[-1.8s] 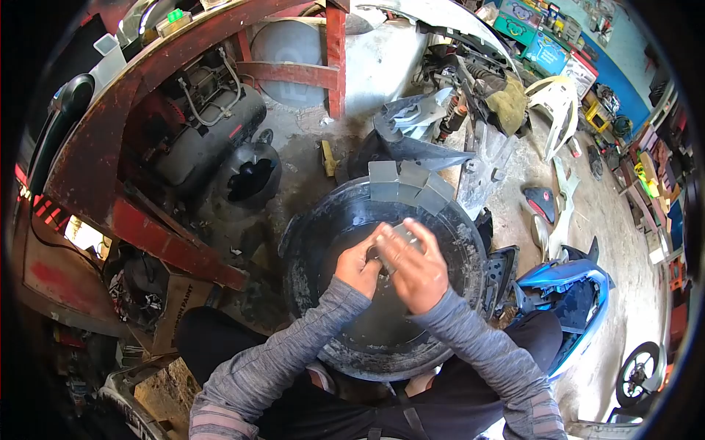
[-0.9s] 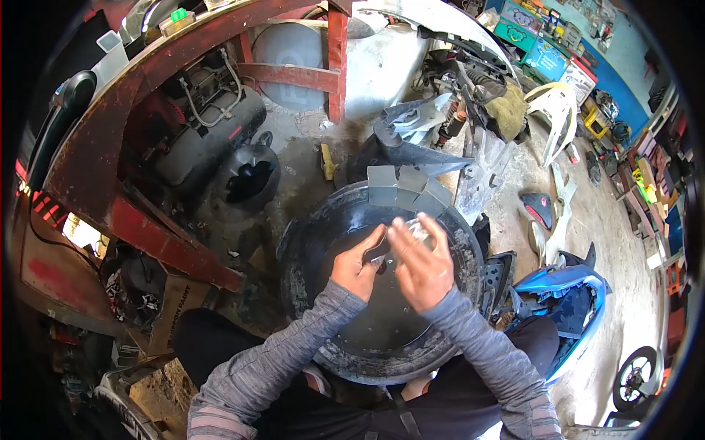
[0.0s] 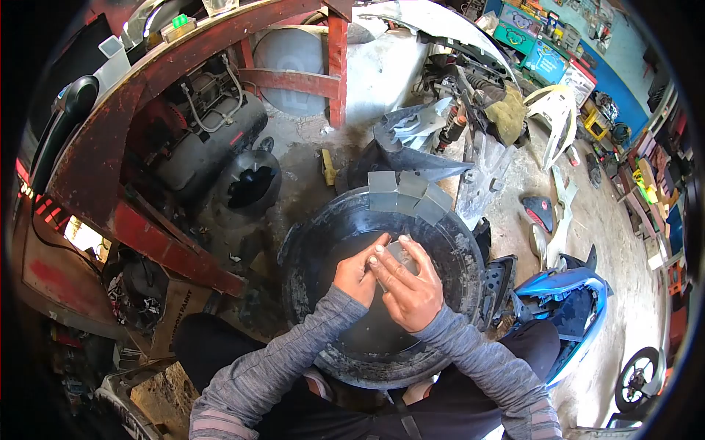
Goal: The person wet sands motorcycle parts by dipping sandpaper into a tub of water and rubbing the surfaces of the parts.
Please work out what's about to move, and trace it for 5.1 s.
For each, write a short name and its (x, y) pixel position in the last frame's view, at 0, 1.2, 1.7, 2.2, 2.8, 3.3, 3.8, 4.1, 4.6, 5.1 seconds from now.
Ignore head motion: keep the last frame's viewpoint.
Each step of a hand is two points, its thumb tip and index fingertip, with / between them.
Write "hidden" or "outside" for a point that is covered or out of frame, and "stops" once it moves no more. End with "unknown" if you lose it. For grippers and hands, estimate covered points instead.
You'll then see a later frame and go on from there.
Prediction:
black plastic motorcycle cover with round emblem: (370, 265) (381, 254) (383, 254) (382, 253) (379, 255) (381, 251) (382, 254) (377, 260) (385, 245) (380, 253)
small gray sandpaper piece: (398, 254) (418, 232) (417, 232) (415, 233) (410, 238) (416, 234) (419, 235) (409, 241) (408, 228) (399, 235)
right hand: (393, 286)/(377, 258) (411, 260)/(402, 228) (411, 261)/(401, 229) (406, 266)/(396, 235) (403, 268)/(388, 237) (410, 260)/(398, 230) (412, 263)/(398, 232) (406, 269)/(389, 240) (418, 249)/(412, 222) (407, 261)/(405, 227)

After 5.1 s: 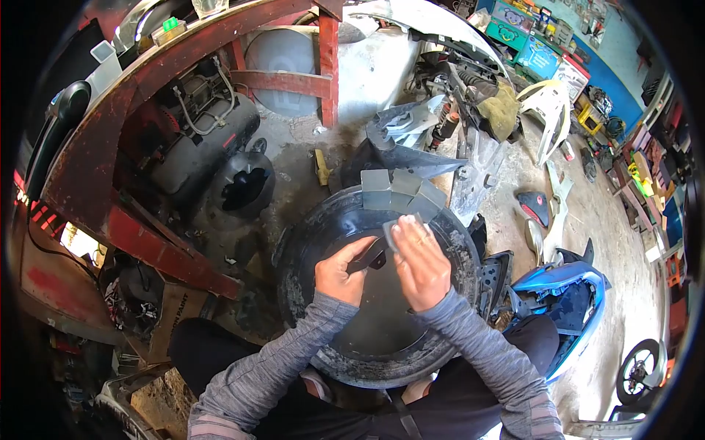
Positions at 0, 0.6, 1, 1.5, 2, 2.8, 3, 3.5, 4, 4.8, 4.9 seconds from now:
small gray sandpaper piece: (392, 233) (389, 242) (402, 225) (391, 234) (398, 229) (409, 225) (408, 225) (408, 227) (403, 235) stops
left hand: (360, 266)/(369, 234) (362, 264)/(372, 232) (362, 265)/(372, 233) (363, 263)/(373, 235) (362, 261)/(372, 233) (372, 260)/(377, 235) stops
right hand: (402, 258)/(398, 225) (393, 267)/(384, 239) (410, 248)/(403, 218) (404, 257)/(396, 226) (408, 254)/(402, 224) (418, 246)/(412, 219) (414, 251)/(409, 223) (418, 254)/(411, 224) (414, 260)/(405, 232) (415, 253)/(407, 226) (410, 259)/(402, 233)

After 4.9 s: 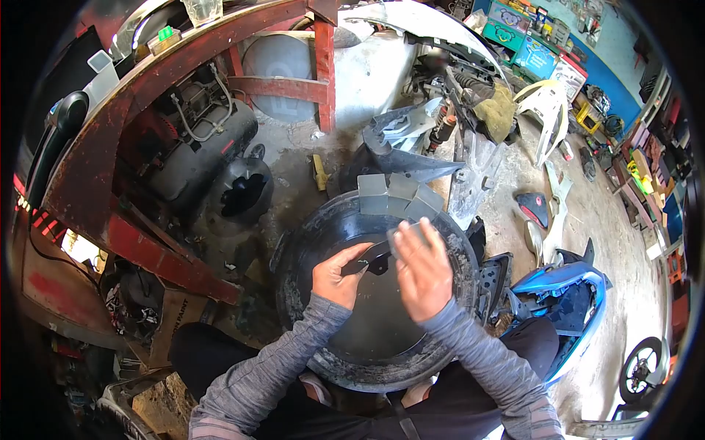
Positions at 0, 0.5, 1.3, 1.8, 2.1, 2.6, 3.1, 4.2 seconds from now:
black plastic motorcycle cover with round emblem: (372, 256) (364, 261) (364, 257) (372, 251) (372, 255) (370, 250) (366, 256) (350, 230)
small gray sandpaper piece: (397, 240) (393, 241) (393, 241) (412, 223) (399, 231) (402, 229) (403, 248) (369, 268)
left hand: (367, 263)/(368, 241) (359, 269)/(365, 240) (359, 260)/(366, 237) (365, 261)/(369, 240) (364, 263)/(368, 241) (364, 261)/(363, 241) (367, 267)/(361, 244) (346, 240)/(336, 222)
right hand: (405, 264)/(396, 238) (390, 270)/(381, 241) (400, 267)/(389, 237) (418, 244)/(414, 218) (407, 255)/(400, 224) (409, 245)/(406, 222) (408, 252)/(404, 238) (377, 294)/(361, 271)

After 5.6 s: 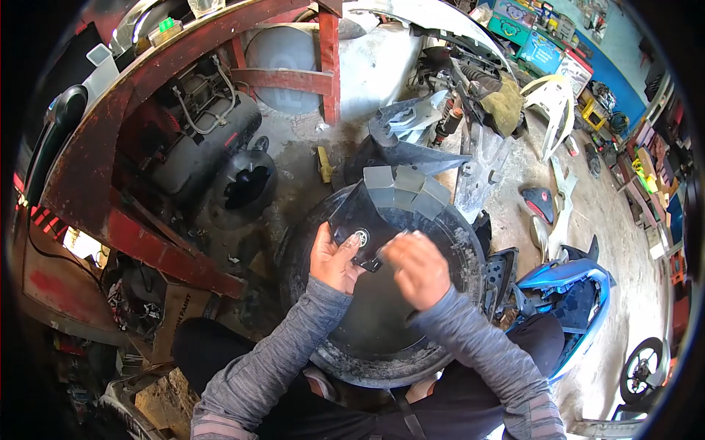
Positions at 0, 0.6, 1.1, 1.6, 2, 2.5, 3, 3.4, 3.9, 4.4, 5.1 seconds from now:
small gray sandpaper piece: (390, 247) (399, 241) (387, 250) (400, 239) (379, 260) (377, 258) (387, 248) (376, 267) (371, 271) (372, 261) (394, 247)
right hand: (402, 269)/(388, 250) (406, 265)/(395, 244) (397, 273)/(384, 252) (410, 260)/(399, 235) (392, 286)/(375, 259) (394, 281)/(378, 254) (401, 273)/(386, 246) (398, 285)/(380, 257) (384, 291)/(371, 265) (387, 282)/(374, 256) (403, 265)/(396, 243)

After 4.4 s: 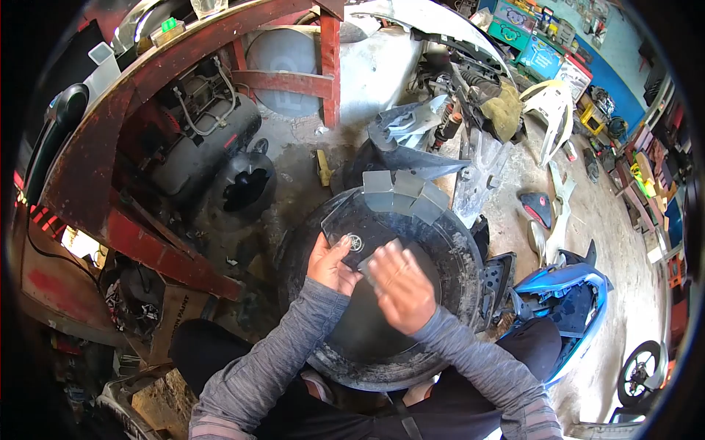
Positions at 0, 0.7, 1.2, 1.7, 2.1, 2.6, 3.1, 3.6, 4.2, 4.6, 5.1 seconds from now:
small gray sandpaper piece: (371, 265) (393, 251) (388, 251) (380, 257) (382, 254) (378, 261) (378, 255) (391, 244) (376, 261) (378, 269) (392, 256)
left hand: (349, 239)/(344, 220) (355, 242)/(347, 222) (355, 242)/(347, 222) (352, 238)/(348, 216) (353, 240)/(346, 220) (349, 238)/(340, 218) (351, 240)/(347, 222) (336, 232)/(348, 232) (353, 251)/(354, 238) (357, 251)/(356, 235) (355, 251)/(358, 232)
right hand: (386, 287)/(373, 261) (401, 269)/(395, 247) (400, 269)/(390, 249) (377, 289)/(369, 270) (389, 268)/(385, 255) (380, 282)/(374, 269) (377, 281)/(370, 266) (398, 263)/(388, 243) (396, 274)/(375, 257) (398, 280)/(379, 258) (404, 270)/(391, 250)

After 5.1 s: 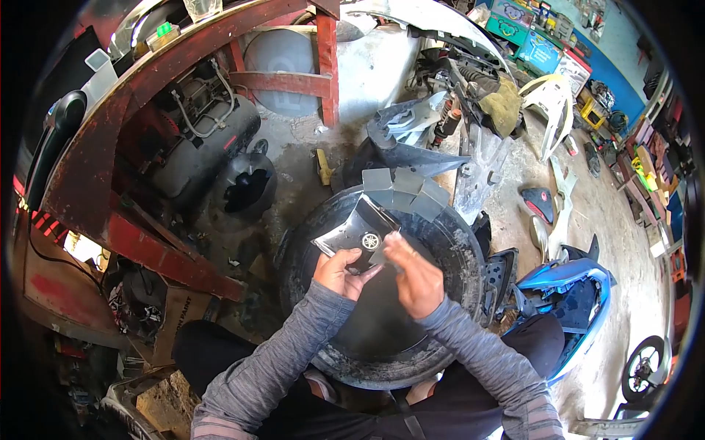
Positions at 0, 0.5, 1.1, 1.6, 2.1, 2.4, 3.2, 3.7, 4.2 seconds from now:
small gray sandpaper piece: (391, 254) (388, 256) (389, 254) (406, 258) (405, 257) (410, 255) (407, 253) (410, 256) hidden

